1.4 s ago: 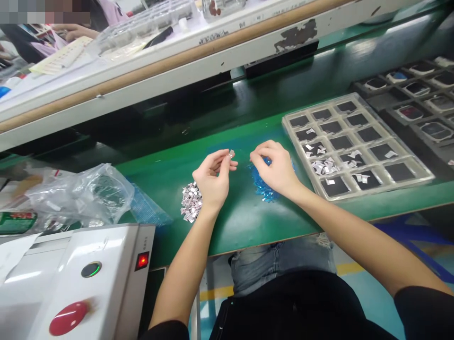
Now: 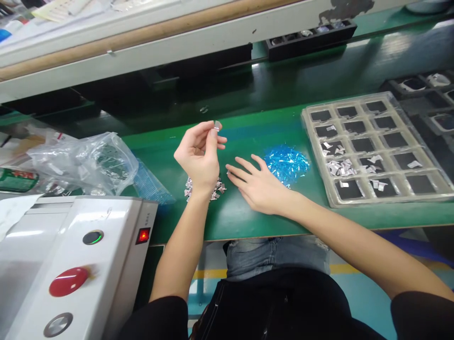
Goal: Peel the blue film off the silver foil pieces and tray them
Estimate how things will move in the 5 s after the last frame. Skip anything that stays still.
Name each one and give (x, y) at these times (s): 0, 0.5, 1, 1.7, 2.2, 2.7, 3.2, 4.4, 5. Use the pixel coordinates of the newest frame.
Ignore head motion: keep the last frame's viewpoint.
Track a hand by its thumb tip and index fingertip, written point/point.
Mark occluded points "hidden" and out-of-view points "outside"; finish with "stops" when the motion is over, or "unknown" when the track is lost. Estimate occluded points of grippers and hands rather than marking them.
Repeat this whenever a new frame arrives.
small silver foil piece: (216, 126) (281, 148) hidden hidden hidden hidden hidden hidden hidden
small silver foil piece: hidden hidden hidden (257, 150) (255, 151) (256, 151) (250, 144) (247, 139) (350, 145)
left hand: (217, 127)/(215, 124) (276, 149)/(281, 149) (340, 141)/(348, 150) (263, 145)/(261, 158) (263, 150)/(257, 153) (260, 150)/(258, 150) (256, 145)/(253, 145) (252, 141)/(246, 138) (343, 149)/(350, 147)
right hand: (240, 188)/(228, 177) (242, 185)/(233, 182) (245, 185)/(240, 186) (259, 153)/(258, 153) (259, 152)/(257, 153) (262, 150)/(260, 154) (271, 142)/(268, 152) (287, 120)/(268, 137) unknown

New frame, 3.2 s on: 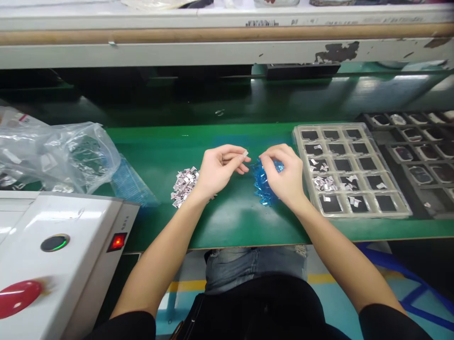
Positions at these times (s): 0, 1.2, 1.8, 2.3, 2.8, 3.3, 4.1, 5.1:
small silver foil piece: (245, 153) (244, 149) (334, 164) hidden hidden hidden hidden hidden
left hand: (251, 155)/(247, 154) (249, 151)/(242, 147) (328, 167)/(333, 166) (253, 154)/(258, 146) (220, 195)/(216, 172) (215, 186)/(214, 181) (212, 176)/(211, 179) (221, 143)/(218, 148)
right hand: (265, 153)/(261, 163) (282, 136)/(263, 148) unknown

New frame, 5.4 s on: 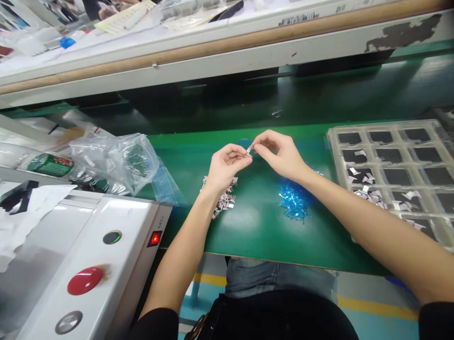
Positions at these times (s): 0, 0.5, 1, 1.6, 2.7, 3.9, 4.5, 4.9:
small silver foil piece: (249, 151) (249, 153) (248, 152) (244, 147) (250, 154) (251, 172) stops
left hand: (255, 159)/(246, 154) (256, 158)/(245, 155) (253, 153)/(244, 154) (246, 148)/(242, 152) (255, 155)/(248, 158) (234, 177)/(231, 181) (229, 173)/(230, 177) (234, 166)/(232, 170)
right hand: (253, 147)/(253, 148) (252, 150)/(250, 151) (251, 151)/(250, 153) (252, 147)/(251, 149) (253, 154)/(246, 144) (260, 145)/(258, 138) (269, 141)/(267, 135) (272, 140)/(269, 139)

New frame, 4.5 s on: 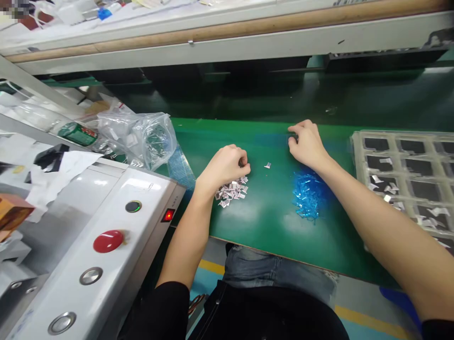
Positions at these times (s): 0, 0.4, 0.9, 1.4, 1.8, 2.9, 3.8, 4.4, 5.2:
small silver foil piece: hidden hidden (256, 144) (264, 151) (265, 152) (270, 164) stops
left hand: (244, 165)/(244, 169) (251, 158)/(248, 162) (256, 146)/(250, 146) (267, 155)/(259, 152) (267, 158)/(261, 154) (248, 167)/(249, 170) (266, 149)/(263, 149) stops
right hand: (288, 138)/(286, 132) (291, 137)/(287, 136) (278, 129)/(281, 133) (267, 148)/(268, 151) (267, 152)/(264, 150) (289, 138)/(285, 134) (267, 141)/(270, 145) (268, 145)/(268, 147) (267, 149)/(264, 143)

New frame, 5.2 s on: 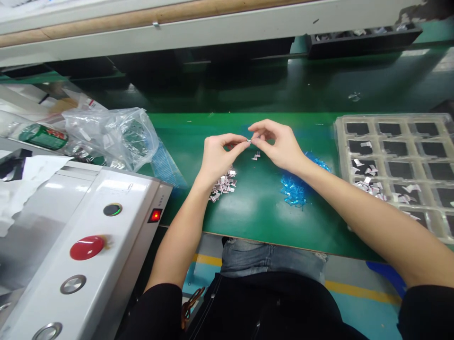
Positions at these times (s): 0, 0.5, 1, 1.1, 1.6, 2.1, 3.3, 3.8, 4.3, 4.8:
small silver foil piece: (250, 141) (256, 153) stops
small silver foil piece: hidden hidden hidden hidden hidden (230, 143) (246, 150) (251, 149) (261, 142) (257, 139)
left hand: (248, 142)/(247, 142) (226, 162)/(224, 158) (223, 161)/(224, 165) (221, 161)/(225, 165) (226, 160)/(227, 163) (237, 148)/(233, 139) (249, 155)/(234, 155) (249, 158)/(237, 148) (234, 169)/(231, 167) (231, 168)/(231, 169)
right hand: (252, 140)/(249, 134) (259, 152)/(256, 154) (270, 127)/(272, 129) (271, 127)/(271, 127) (273, 126)/(272, 125) (266, 122)/(265, 125) (249, 148)/(245, 152) (255, 146)/(246, 145) (264, 140)/(257, 140) (262, 137)/(258, 139)

